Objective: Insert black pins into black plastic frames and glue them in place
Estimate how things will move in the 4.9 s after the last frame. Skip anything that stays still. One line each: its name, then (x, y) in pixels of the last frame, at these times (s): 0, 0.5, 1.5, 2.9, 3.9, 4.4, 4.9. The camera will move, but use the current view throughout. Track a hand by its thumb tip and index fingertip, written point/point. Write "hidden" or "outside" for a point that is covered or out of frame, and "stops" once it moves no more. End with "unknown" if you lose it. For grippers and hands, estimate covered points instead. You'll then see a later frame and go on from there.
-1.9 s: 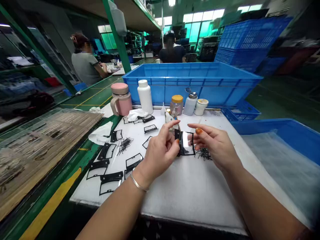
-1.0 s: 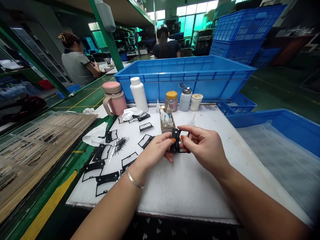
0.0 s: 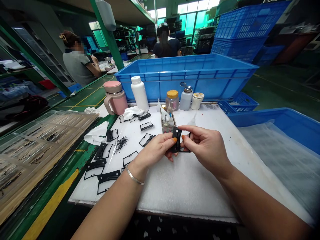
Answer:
black plastic frame with clear window: (181, 141) (181, 140) (177, 138) (180, 132) (174, 127) (177, 129) (180, 132)
small translucent glue bottle: (193, 122) (193, 122) hidden hidden hidden (216, 108) (211, 117)
left hand: (180, 139)/(184, 145) (180, 137)/(181, 146) (177, 135)/(182, 144) (181, 138)/(182, 136) (175, 132)/(177, 134) (176, 134)/(180, 136) (178, 136)/(182, 139)
right hand: (184, 137)/(177, 130) (183, 137)/(177, 129) (185, 128)/(180, 121) (186, 129)/(192, 135) (193, 122)/(197, 116) (213, 111)/(216, 104) unknown

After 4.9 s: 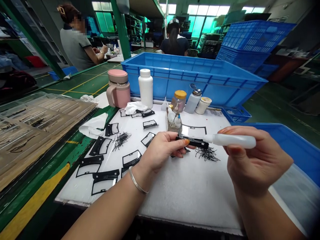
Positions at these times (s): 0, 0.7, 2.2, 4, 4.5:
small translucent glue bottle: (232, 125) (226, 141) (245, 146) hidden hidden

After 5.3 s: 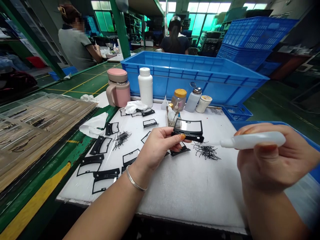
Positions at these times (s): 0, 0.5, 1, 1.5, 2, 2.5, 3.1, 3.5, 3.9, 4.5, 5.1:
black plastic frame with clear window: (189, 130) (186, 127) (185, 124) (177, 118) (178, 118) (185, 125) (186, 126) (186, 126) (184, 125) (155, 108) (183, 124)
small translucent glue bottle: (257, 141) (219, 121) (215, 131) stops
thin metal needle tool: hidden hidden hidden hidden (183, 108) (220, 118) (214, 123) (216, 125) (232, 124) (183, 110) hidden
left hand: (187, 135)/(189, 138) (186, 132)/(188, 135) (184, 131)/(185, 135) (177, 124)/(180, 128) (178, 125)/(180, 129) (184, 131)/(185, 136) (185, 132)/(187, 136) (184, 132)/(187, 136) (184, 130)/(187, 134) (158, 114)/(160, 114) (182, 129)/(185, 131)
right hand: (268, 143)/(252, 135) (214, 125)/(221, 120) (216, 123)/(222, 115) (180, 115)/(180, 112) (189, 104)/(187, 107) (227, 114)/(225, 114) (225, 118)/(221, 119) (227, 120)/(224, 121) (243, 121)/(242, 122) (191, 105)/(188, 108) (202, 112)/(197, 107)

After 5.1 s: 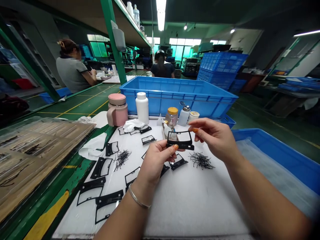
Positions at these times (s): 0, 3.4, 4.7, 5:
black plastic frame with clear window: (178, 162) (178, 162) (194, 140) (191, 143)
left hand: (180, 145)/(182, 146) (134, 136)/(145, 133) (194, 144)/(194, 134) (192, 144)/(192, 133)
right hand: (194, 129)/(189, 125) (210, 174)/(206, 171) (209, 146)/(199, 132) (209, 144)/(199, 141)

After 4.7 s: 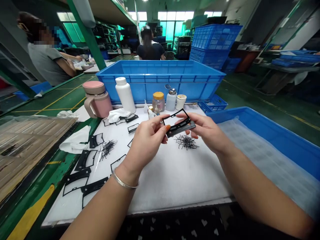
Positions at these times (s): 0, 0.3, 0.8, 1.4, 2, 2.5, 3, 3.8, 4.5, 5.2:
black plastic frame with clear window: (178, 123) (176, 126) (186, 120) (187, 120) (169, 135) (167, 137) stops
left hand: (170, 126)/(172, 116) (171, 127)/(172, 116) (178, 145)/(180, 148) (169, 141)/(174, 144) (165, 138)/(167, 138) (167, 137)/(167, 140) (166, 138)/(166, 140) (163, 136)/(164, 133) (164, 135)/(158, 127) (163, 137)/(159, 127)
right hand: (186, 126)/(179, 113) (187, 124)/(180, 123) (198, 121)/(192, 119) (193, 124)/(190, 120) (171, 136)/(166, 134) (168, 141)/(163, 135) (169, 143)/(162, 135) (170, 136)/(165, 135) stops

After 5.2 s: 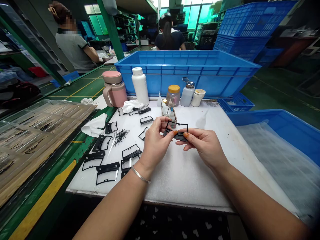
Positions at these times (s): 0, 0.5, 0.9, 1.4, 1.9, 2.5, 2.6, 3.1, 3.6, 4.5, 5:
left hand: (175, 131)/(172, 121) (176, 131)/(171, 121) (175, 131)/(171, 121) (176, 131)/(171, 121) (174, 132)/(171, 122) (176, 131)/(172, 121) (176, 132)/(172, 121) (177, 132)/(170, 120) (179, 132)/(173, 122) (118, 137)/(122, 138) (120, 138)/(125, 139)

